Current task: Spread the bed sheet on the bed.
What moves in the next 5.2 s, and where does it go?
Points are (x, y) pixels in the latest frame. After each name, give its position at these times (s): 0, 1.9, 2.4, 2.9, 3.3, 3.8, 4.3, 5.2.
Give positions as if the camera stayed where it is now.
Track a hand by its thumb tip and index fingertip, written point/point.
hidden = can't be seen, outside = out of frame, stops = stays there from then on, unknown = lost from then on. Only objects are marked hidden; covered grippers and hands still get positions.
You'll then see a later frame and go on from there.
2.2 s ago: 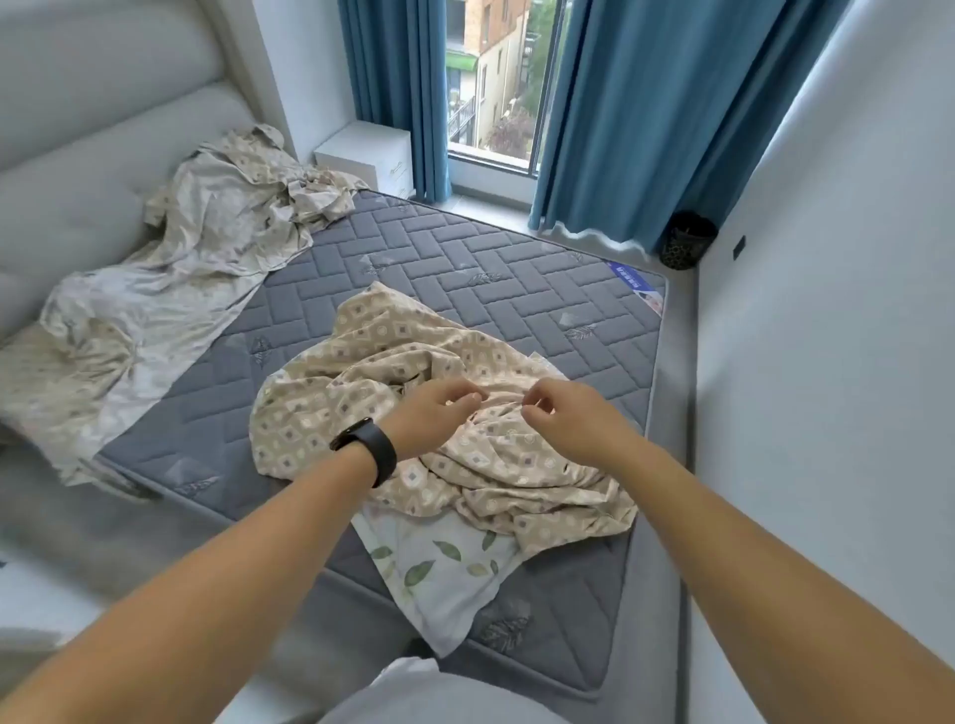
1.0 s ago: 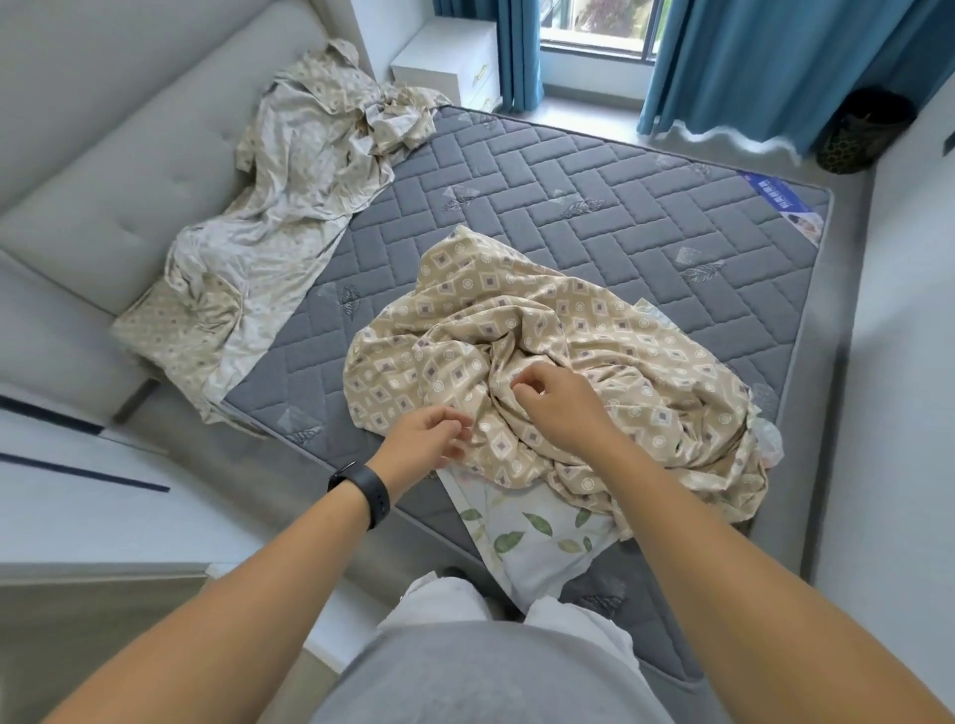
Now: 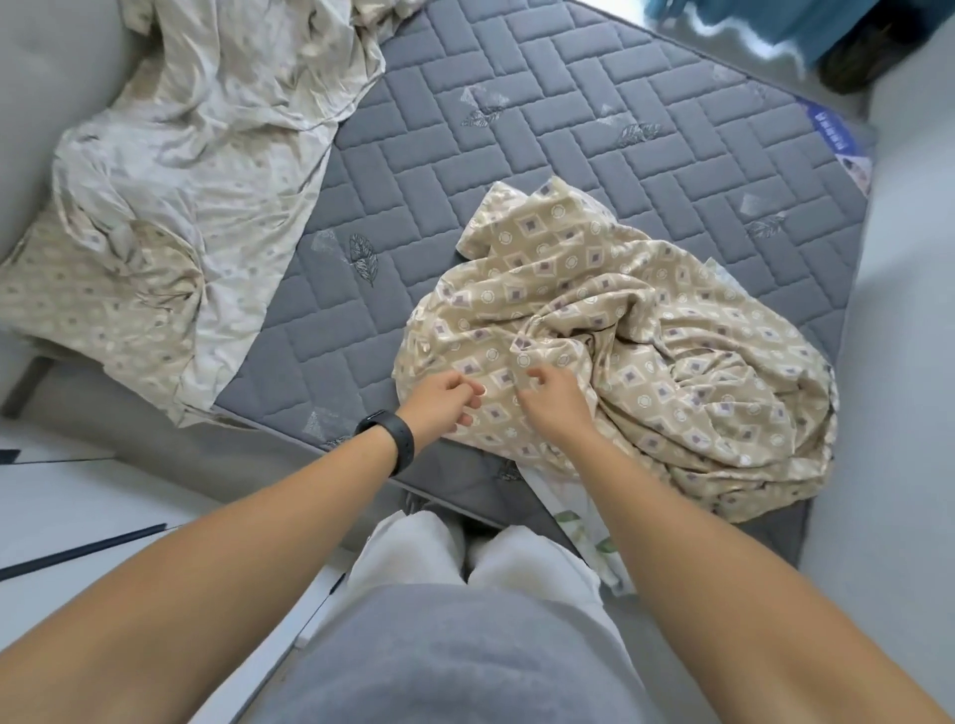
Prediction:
beige diamond-patterned sheet: (612, 351) (579, 348) (566, 338) (565, 334) (572, 301) (557, 319) (530, 326) (561, 282)
left hand: (463, 392)/(481, 397) (538, 263)/(538, 224) (508, 211)/(508, 208) (506, 181)/(525, 109) (485, 331)/(512, 228) (540, 283)/(549, 197) (540, 242)/(568, 165) (515, 243)/(534, 183)
right hand: (522, 382)/(528, 368) (590, 68)/(561, 100) (635, 217)/(674, 173) (446, 277)/(500, 188) (608, 174)/(598, 161) (705, 267)/(805, 199) (474, 284)/(636, 150) (697, 161)/(685, 153)

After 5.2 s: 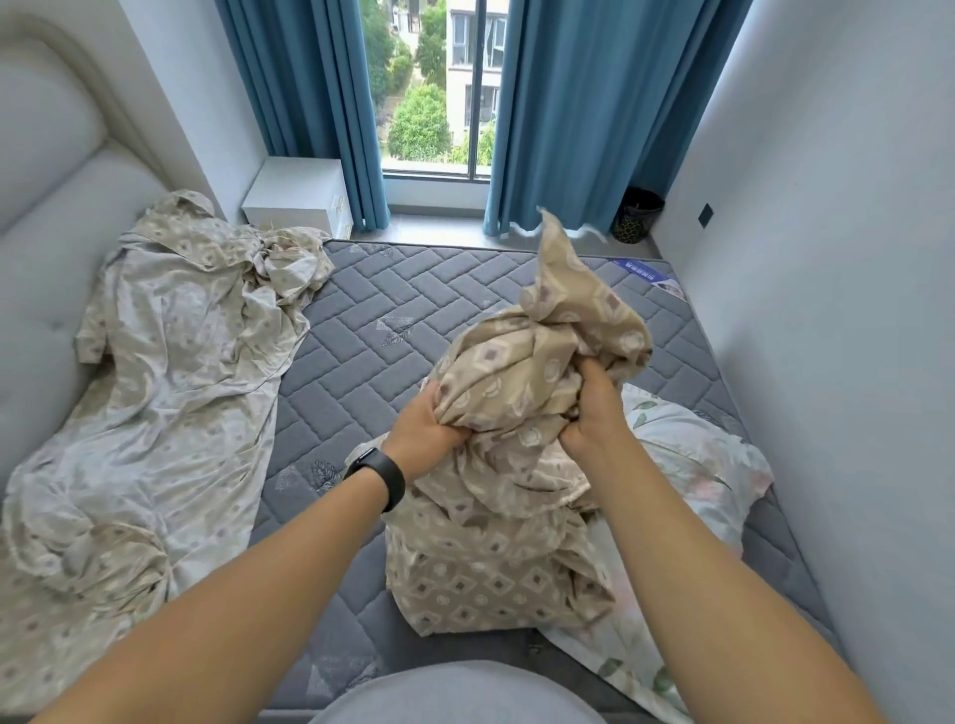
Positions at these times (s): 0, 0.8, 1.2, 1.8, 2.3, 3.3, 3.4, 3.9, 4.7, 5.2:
beige diamond-patterned sheet: (507, 440) (503, 481) (489, 486) (486, 482) (497, 449) (444, 433) (450, 430) (452, 420) (389, 422) (329, 350)
left hand: (471, 435)/(468, 391) (502, 467)/(497, 380) (484, 426)/(489, 387) (497, 412)/(495, 351) (483, 484)/(427, 382) (444, 394)/(426, 324) (454, 405)/(441, 328) (494, 337)/(517, 275) (382, 397)/(361, 369) (292, 326)/(283, 309)
right hand: (561, 350)/(552, 346) (531, 428)/(495, 439) (477, 507)/(535, 398) (503, 435)/(513, 445) (536, 393)/(538, 400) (437, 448)/(522, 343) (433, 448)/(523, 351) (504, 387)/(480, 392) (420, 381)/(411, 400) (338, 529)/(376, 460)

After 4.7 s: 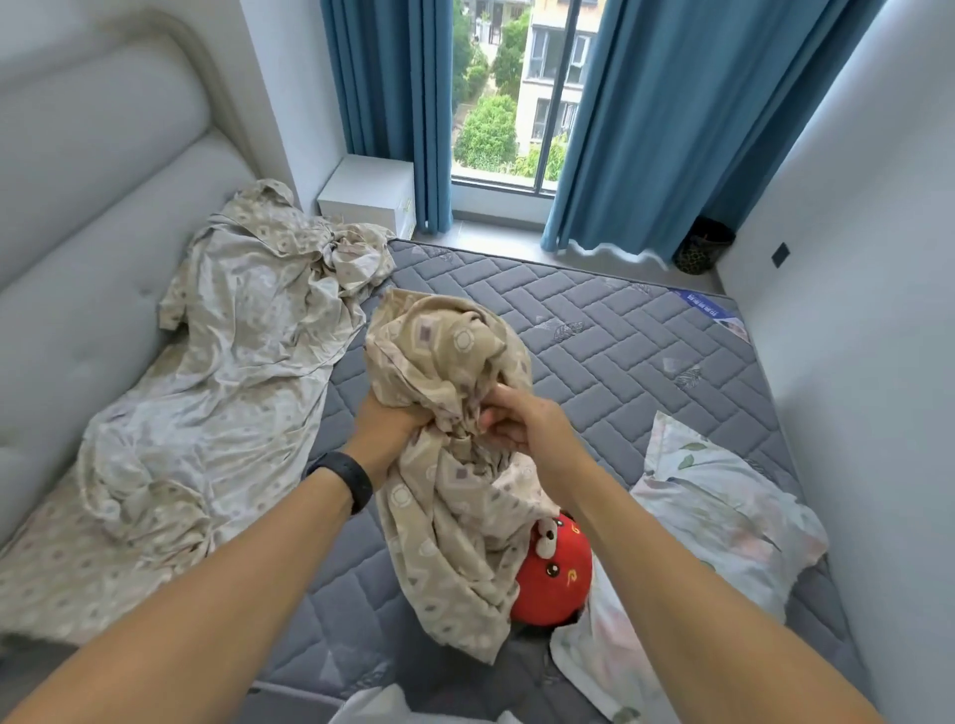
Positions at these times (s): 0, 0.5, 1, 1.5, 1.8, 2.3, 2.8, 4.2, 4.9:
beige diamond-patterned sheet: (451, 433) (414, 356) (441, 393) (486, 444) (511, 438) (501, 368) (459, 350) outside (7, 379)
left hand: (447, 406)/(428, 375) (373, 327)/(366, 309) (352, 358)/(354, 338) (430, 394)/(458, 372) (482, 323)/(485, 271) (528, 468)/(491, 431) (334, 343)/(347, 310) outside outside
right hand: (487, 397)/(476, 414) (385, 528)/(426, 464) (505, 343)/(496, 326) (490, 408)/(519, 291) (560, 390)/(589, 347) (596, 313)/(554, 315) (533, 366)/(540, 376) (46, 239)/(38, 248) outside/(26, 350)

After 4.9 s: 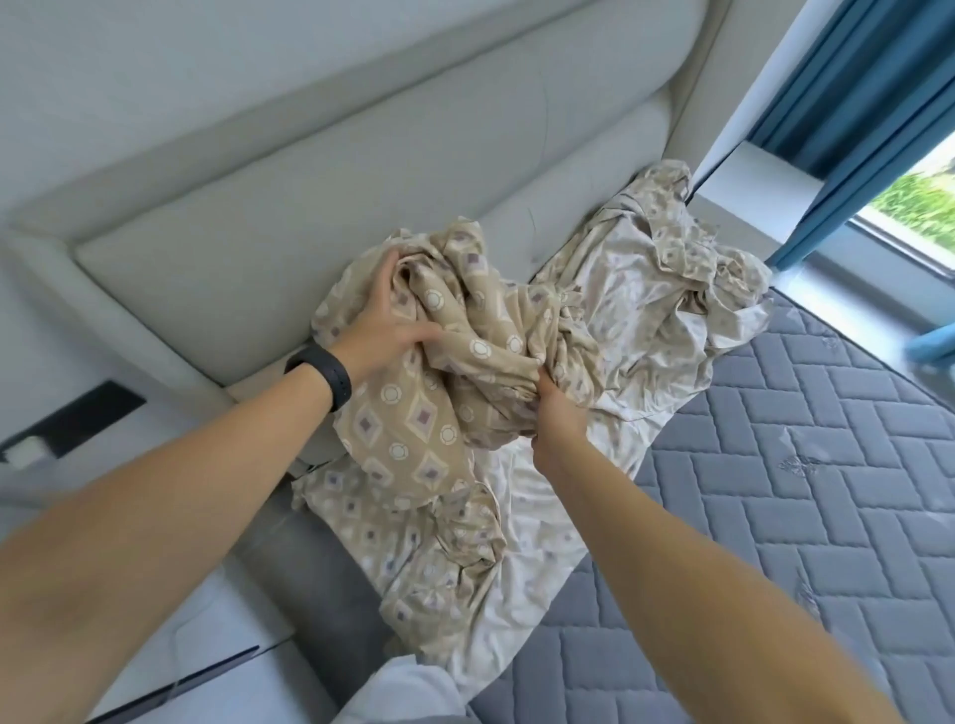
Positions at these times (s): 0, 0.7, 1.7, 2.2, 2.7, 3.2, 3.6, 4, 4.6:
beige diamond-patterned sheet: (448, 351) (444, 388) (426, 429) (433, 429) (456, 432) (524, 503) stops
cream satin patterned sheet: (619, 358) (619, 358) (576, 371) (587, 380) (637, 465) (687, 498) stops
left hand: (446, 329)/(408, 253) (442, 396)/(434, 407) (388, 442)/(385, 418) (389, 439)/(388, 412) (434, 433)/(430, 427) (568, 585)/(571, 580) outside outside outside
right hand: (529, 359)/(532, 389) (451, 437)/(461, 411) (495, 455)/(497, 455) (555, 474)/(544, 488) outside outside outside outside outside

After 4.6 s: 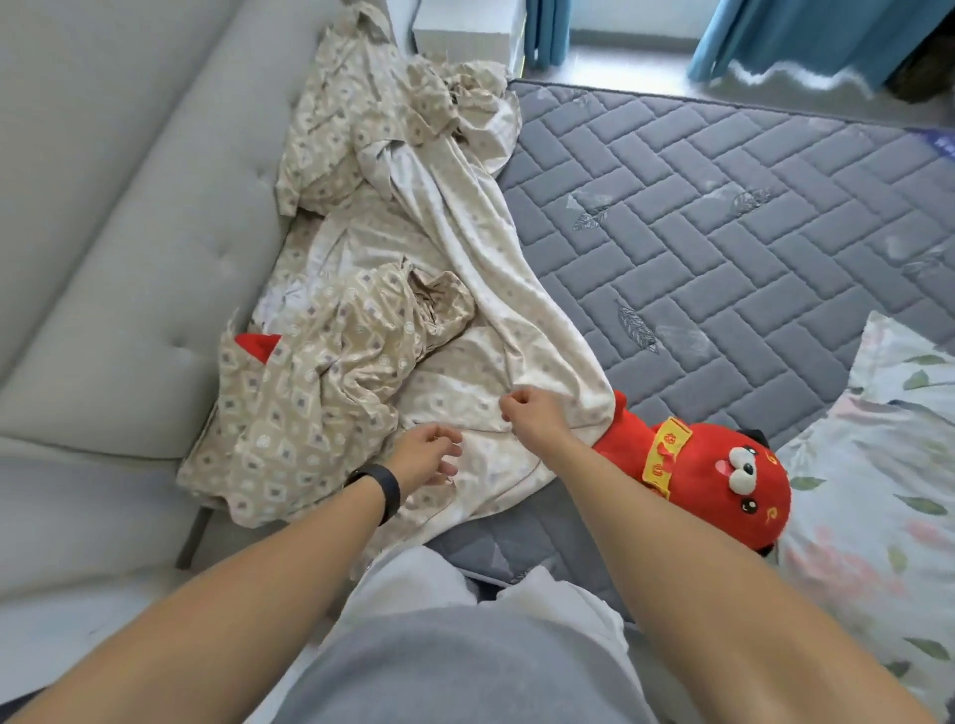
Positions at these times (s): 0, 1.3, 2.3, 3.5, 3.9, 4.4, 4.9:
beige diamond-patterned sheet: (328, 381) (352, 374) (391, 333) (445, 342) stops
cream satin patterned sheet: (485, 306) (485, 306) (485, 306) (489, 353) (544, 306) (553, 382) (590, 376)
left hand: (444, 443)/(458, 443) (360, 431)/(359, 420) (422, 338)/(463, 342) (450, 256)/(450, 247) (590, 111)/(602, 115) (580, 410)/(566, 394) (756, 520)/(770, 528)
right hand: (506, 404)/(506, 420) (407, 433)/(404, 437) (502, 371)/(481, 370) (473, 196)/(439, 167) (700, 160)/(685, 157) (722, 426)/(706, 423) (789, 526)/(779, 530)

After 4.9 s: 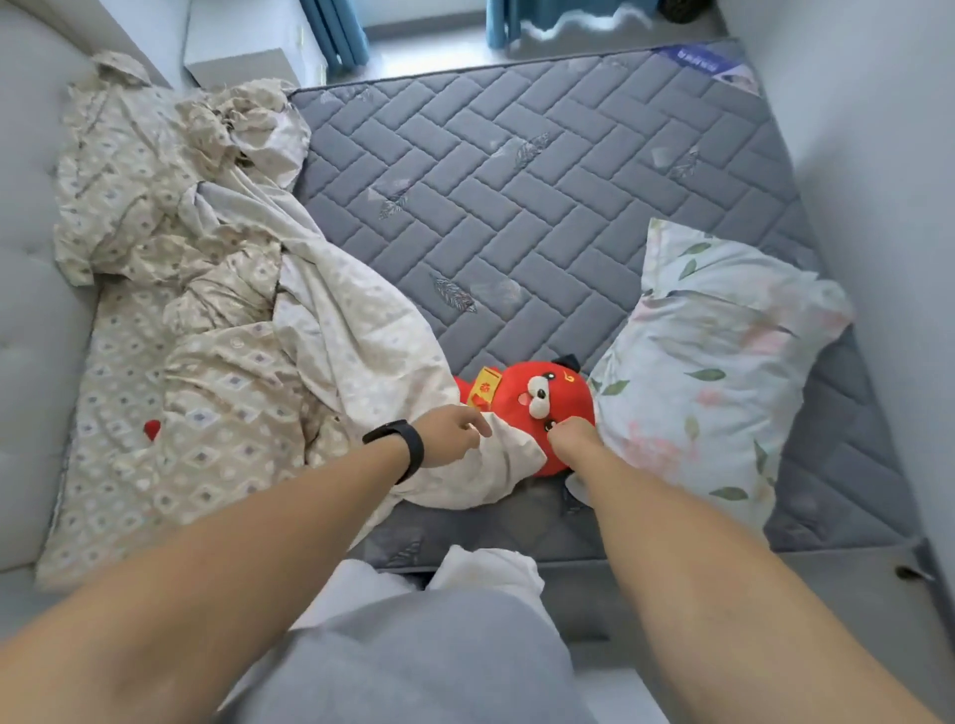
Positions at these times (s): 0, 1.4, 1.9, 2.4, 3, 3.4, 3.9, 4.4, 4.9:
red plush dog: (525, 406) (544, 359) (386, 236) (64, 219) (126, 387) (53, 378) (110, 400) stops
left hand: (470, 437)/(489, 440) (432, 422)/(445, 421) (277, 350)/(264, 303) outside outside outside (58, 400)/(83, 381) (308, 394)/(329, 387) (520, 478)/(529, 479)
right hand: (555, 430)/(559, 436) (524, 351)/(541, 350) (295, 231)/(312, 226) outside outside outside (137, 381)/(160, 381) (410, 406)/(417, 414) (615, 469)/(611, 476)

